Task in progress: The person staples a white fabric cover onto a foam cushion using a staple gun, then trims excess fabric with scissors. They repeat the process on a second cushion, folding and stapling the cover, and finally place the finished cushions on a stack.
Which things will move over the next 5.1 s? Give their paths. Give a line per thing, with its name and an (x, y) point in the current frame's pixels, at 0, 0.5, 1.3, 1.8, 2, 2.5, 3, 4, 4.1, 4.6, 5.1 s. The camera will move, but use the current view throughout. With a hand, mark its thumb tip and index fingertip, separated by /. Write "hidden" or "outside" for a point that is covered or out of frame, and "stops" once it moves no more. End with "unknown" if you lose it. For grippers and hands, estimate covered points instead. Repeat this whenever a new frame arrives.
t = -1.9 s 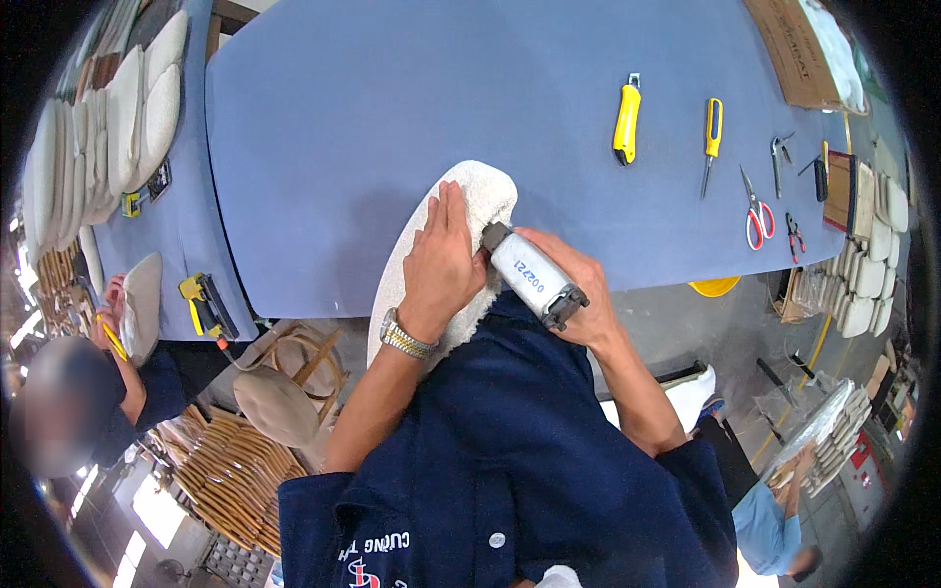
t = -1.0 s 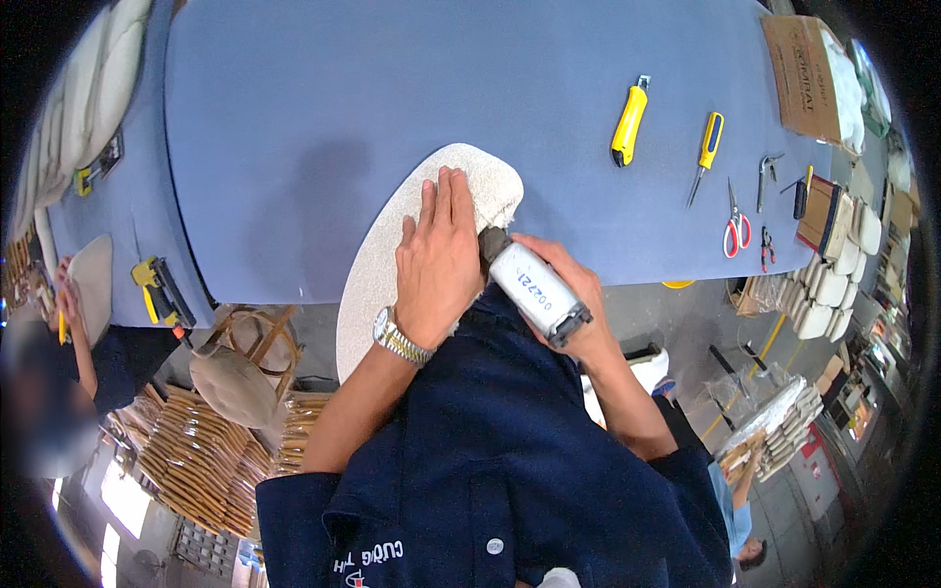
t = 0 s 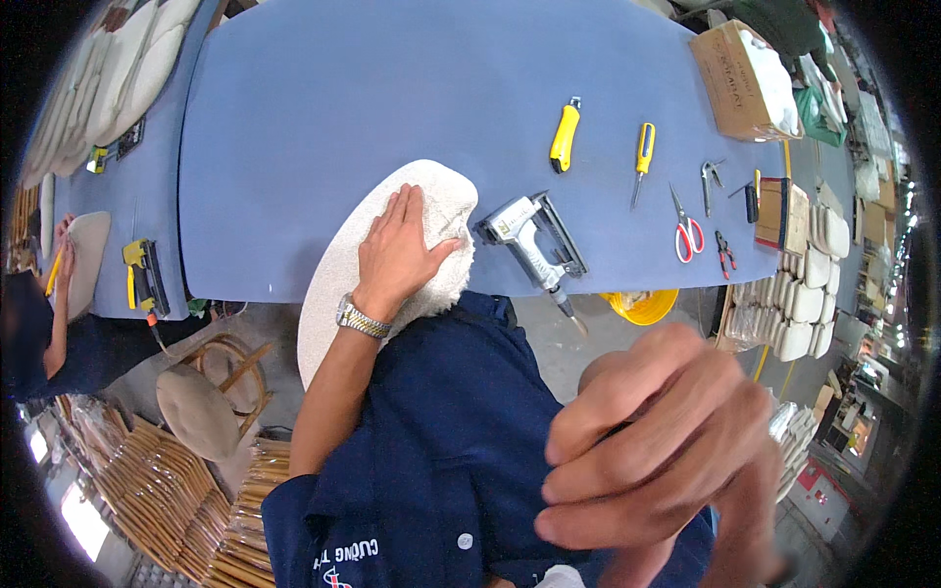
white fabric-covered cushion: (382, 268) (400, 256) (356, 270) (342, 254) (333, 248) (317, 221) (308, 223) (318, 237) (317, 238) (313, 231) (315, 230)
silver pneumatic staple gun: (532, 240) (532, 240) (532, 240) (532, 240) (532, 240) (532, 240) (532, 240) (478, 274) (435, 291) (395, 270) (402, 265)
left hand: (454, 243)/(411, 186) (392, 235)/(386, 204) (380, 208)/(404, 203) (379, 193)/(404, 199) (364, 193)/(398, 189) (366, 160)/(399, 164) (343, 201)/(360, 160) (364, 239)/(371, 180) (363, 240)/(376, 181) (365, 242)/(383, 187) (369, 245)/(384, 186)
right hand: outside (824, 537)/(842, 514) (389, 254)/(397, 269) (390, 209)/(389, 234) (398, 202)/(397, 216) (360, 196)/(354, 200) (353, 190)/(337, 207) (457, 282)/(491, 267) (407, 302)/(444, 276) (386, 287)/(415, 240) (390, 281)/(416, 237)

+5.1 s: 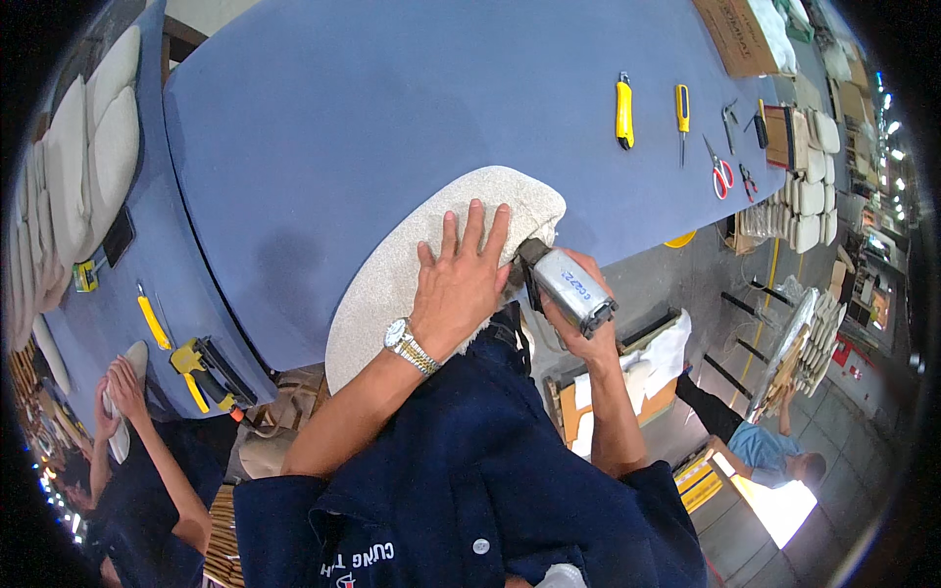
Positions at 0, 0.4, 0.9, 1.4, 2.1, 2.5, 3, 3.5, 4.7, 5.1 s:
white fabric-covered cushion: (437, 272) (435, 272) (421, 276) (420, 261) (425, 260) (425, 258) (450, 266) (435, 287) (441, 272) (439, 275)
silver pneumatic staple gun: (565, 288) (561, 298) (574, 281) (582, 265) (582, 260) (584, 257) (577, 261) (551, 295) (545, 313) (543, 318)
left hand: (501, 270)/(503, 208) (498, 274)/(498, 210) (517, 267)/(510, 209) (536, 241)/(535, 191) (538, 246)/(536, 193) (537, 244)/(537, 193) (516, 206)/(510, 172) (490, 278)/(487, 217) (477, 283)/(474, 220) (483, 281)/(476, 221)
right hand: (543, 300)/(555, 254) (544, 312)/(553, 264) (557, 300)/(572, 266) (555, 252)/(559, 230) (558, 243)/(566, 223) (559, 246)/(568, 228) (564, 257)/(571, 241) (529, 304)/(539, 267) (528, 326)/(532, 278) (525, 331)/(532, 283)

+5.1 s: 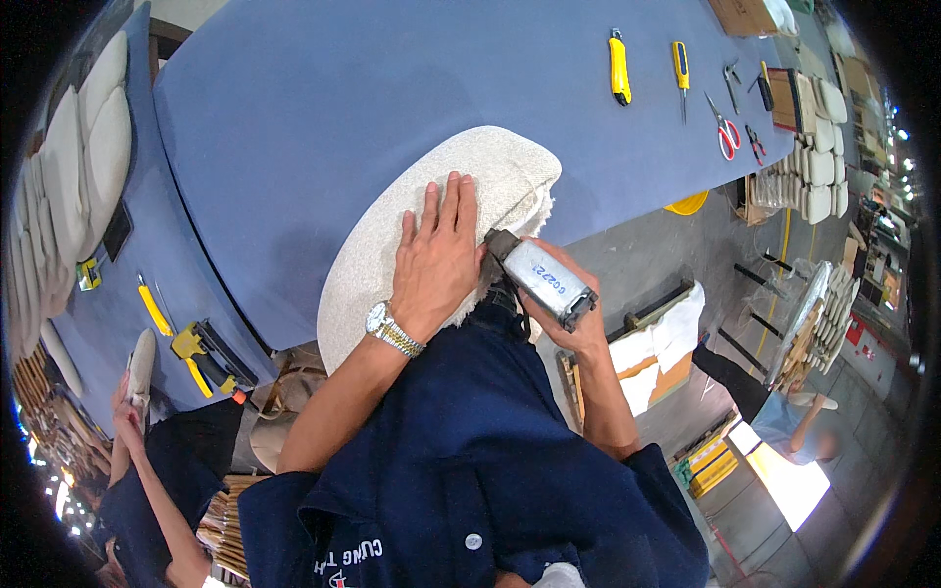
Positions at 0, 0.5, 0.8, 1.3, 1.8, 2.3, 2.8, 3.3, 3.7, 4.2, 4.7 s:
white fabric-covered cushion: (429, 238) (430, 239) (431, 238) (433, 248) (434, 238) (432, 238) (429, 238) (431, 237) (451, 230) (465, 225) (466, 231)
silver pneumatic staple gun: (540, 278) (534, 285) (532, 287) (515, 275) (515, 292) (516, 294) (512, 296) (510, 300) (510, 279) (540, 250) (531, 259)
left hand: (476, 243)/(465, 180) (469, 244)/(463, 179) (463, 247)/(462, 181) (451, 265)/(440, 176) (447, 263)/(433, 190) unknown
right hand: (523, 294)/(528, 242) (519, 296)/(523, 247) (515, 297)/(517, 248) (498, 283)/(504, 231) (500, 306)/(505, 253) (503, 305)/(505, 256) (497, 312)/(501, 259) (494, 313)/(493, 262) (492, 299)/(506, 242) (519, 270)/(530, 223) (513, 277)/(528, 223)

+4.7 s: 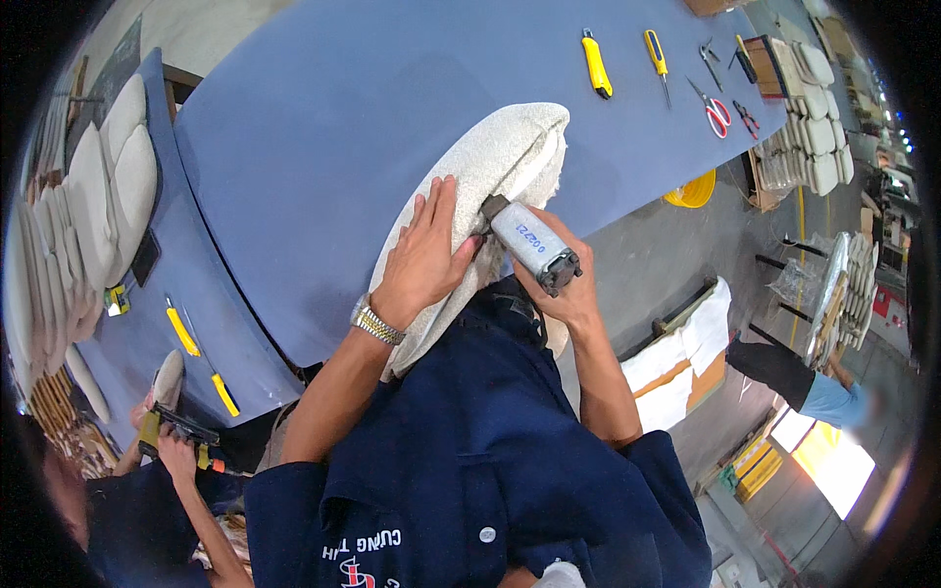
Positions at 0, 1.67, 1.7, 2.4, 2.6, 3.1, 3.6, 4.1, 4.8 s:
silver pneumatic staple gun: (529, 244) (530, 273) (530, 272) (526, 265) (526, 273) (526, 275) (525, 280) (545, 261) (505, 294)
left hand: (474, 243)/(447, 178) (463, 260)/(454, 187) (463, 261)/(455, 188) (465, 265)/(435, 200) (464, 267)/(436, 200) (465, 267)/(438, 201) (463, 267)/(441, 200) (486, 276)/(455, 196) (445, 287)/(417, 220)
right hand: (514, 263)/(521, 210) (519, 292)/(513, 242) (518, 292)/(512, 243) (515, 282)/(514, 236) (515, 289)/(514, 246) (517, 291)/(511, 248) (512, 297)/(509, 254) (529, 287)/(538, 257) (497, 313)/(492, 262)

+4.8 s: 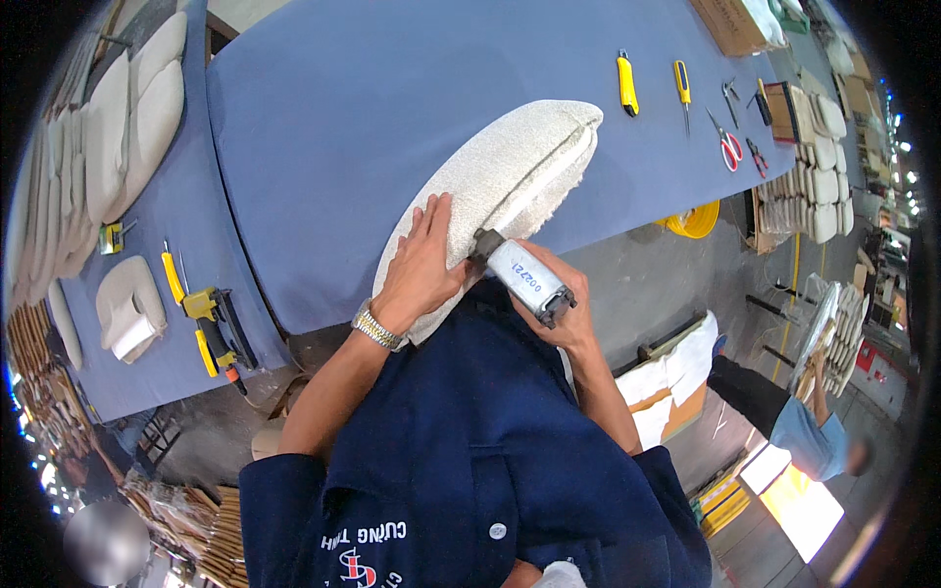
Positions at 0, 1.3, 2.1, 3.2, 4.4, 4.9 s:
white fabric-covered cushion: (488, 203) (484, 201) (478, 206) (481, 205) (472, 196) (475, 189)
silver pneumatic staple gun: (523, 278) (516, 293) (507, 288) (507, 310) (518, 276) (510, 295)
left hand: (461, 266)/(443, 195) (457, 270)/(450, 194) (445, 287)/(425, 208) (457, 287)/(432, 219) (456, 264)/(424, 212) (464, 287)/(419, 227)
right hand: (513, 296)/(516, 244) (506, 307)/(506, 258) (495, 298)/(494, 254) (497, 325)/(495, 275) (506, 295)/(497, 254) (506, 310)/(496, 260)

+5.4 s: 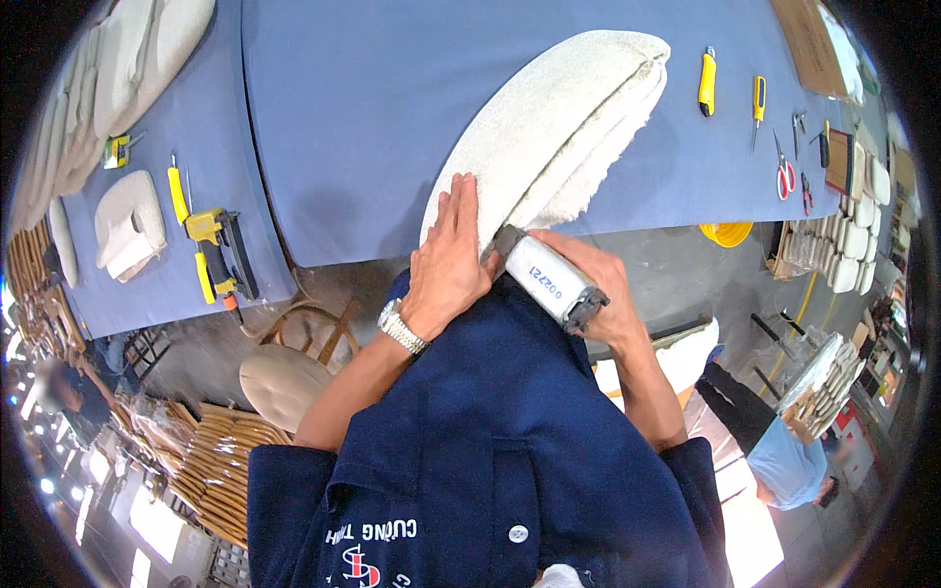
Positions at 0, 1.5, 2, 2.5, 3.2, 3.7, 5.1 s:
silver pneumatic staple gun: (550, 278) (549, 286) (539, 297) (532, 293) (525, 295) (518, 294) (523, 303)
left hand: (492, 250)/(464, 174) (498, 270)/(485, 168) (481, 267)/(457, 187) (485, 264)/(456, 186) (457, 271)/(450, 201) (460, 272)/(449, 204) (473, 273)/(436, 214)
right hand: (543, 296)/(538, 232) (537, 302)/(532, 247) (532, 308)/(532, 254) (522, 309)/(518, 253) (515, 308)/(512, 253) (512, 305)/(502, 252) (512, 312)/(502, 263)

